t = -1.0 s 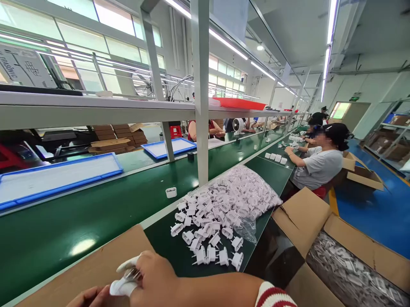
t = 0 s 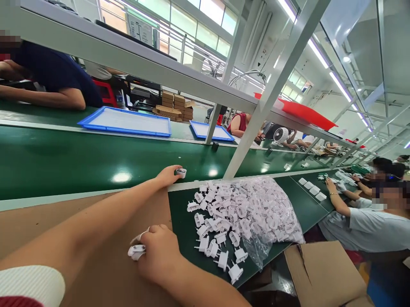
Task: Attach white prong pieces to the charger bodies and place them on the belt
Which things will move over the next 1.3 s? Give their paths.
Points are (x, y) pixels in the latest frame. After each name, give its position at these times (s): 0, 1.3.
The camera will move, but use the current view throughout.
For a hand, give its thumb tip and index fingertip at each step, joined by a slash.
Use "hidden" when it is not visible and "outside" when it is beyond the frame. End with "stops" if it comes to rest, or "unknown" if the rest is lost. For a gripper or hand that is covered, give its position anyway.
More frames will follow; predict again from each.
white charger body: (181, 172) (77, 255)
white prong piece: (136, 252) (130, 235)
left hand: (185, 175)/(183, 169) (134, 242)/(134, 241)
right hand: (139, 258)/(130, 247) (144, 236)/(122, 235)

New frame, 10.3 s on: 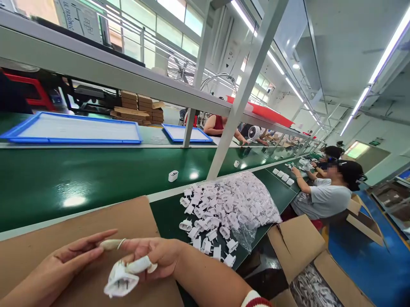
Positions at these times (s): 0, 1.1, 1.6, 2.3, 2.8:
white charger body: (173, 176) (134, 194) (86, 274) (79, 280) (77, 284)
white prong piece: (120, 282) (155, 219) (127, 250) (124, 250) (121, 253)
left hand: (105, 241)/(119, 233) (140, 199)/(138, 196) (119, 266)/(121, 255) (117, 266)/(117, 262) (116, 266)/(119, 261)
right hand: (121, 280)/(98, 256) (148, 222)/(153, 214) (134, 254)/(117, 257) (137, 252)/(114, 256) (138, 251)/(119, 262)

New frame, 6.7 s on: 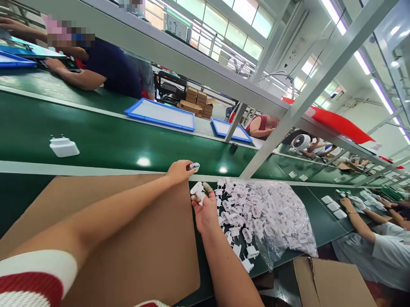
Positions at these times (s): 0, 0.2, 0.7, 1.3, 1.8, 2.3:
white charger body: (193, 166) (176, 191) (162, 213) (162, 213) (160, 214) (157, 215)
white prong piece: hidden (195, 194) (172, 206) (172, 207) (164, 211) (167, 210)
left hand: (195, 169)/(194, 168) (178, 194)/(179, 190) (164, 218)/(165, 215) (163, 218)/(165, 215) (164, 218)/(164, 216) (163, 219)/(164, 218)

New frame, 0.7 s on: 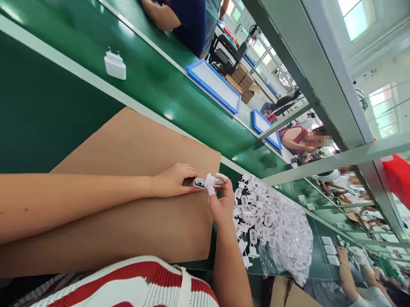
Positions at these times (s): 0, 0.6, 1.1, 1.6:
white prong piece: (211, 182) (211, 183) (202, 183) (202, 183)
right hand: (211, 186)/(214, 176) (212, 184)/(212, 180) (211, 187)/(203, 183) (209, 189)/(203, 184)

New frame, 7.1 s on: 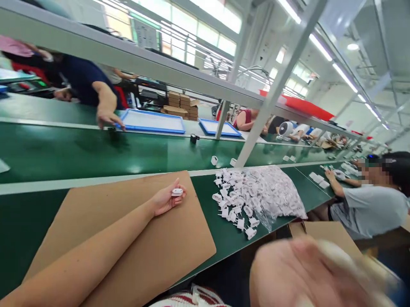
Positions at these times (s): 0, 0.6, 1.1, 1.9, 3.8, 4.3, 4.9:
white charger body: (214, 160) (214, 160) (214, 160) (176, 195) hidden (158, 151) (158, 151)
white prong piece: (177, 192) (185, 183) (190, 196) (197, 182) hidden (137, 157) (137, 157)
white charger body: (233, 162) (233, 162) (233, 162) (233, 162) (233, 162) (161, 169) (172, 204)
white prong piece: hidden hidden hidden hidden hidden (184, 196) (198, 183)
left hand: (184, 179)/(184, 191) (175, 175)/(184, 188) (186, 170)/(184, 167) (180, 192)/(181, 189) unknown
right hand: (240, 203)/(246, 192) (184, 181)/(182, 184) (196, 199)/(190, 197) (194, 181)/(193, 181) (213, 187)/(211, 182) (182, 200)/(182, 191) (195, 184)/(195, 180)

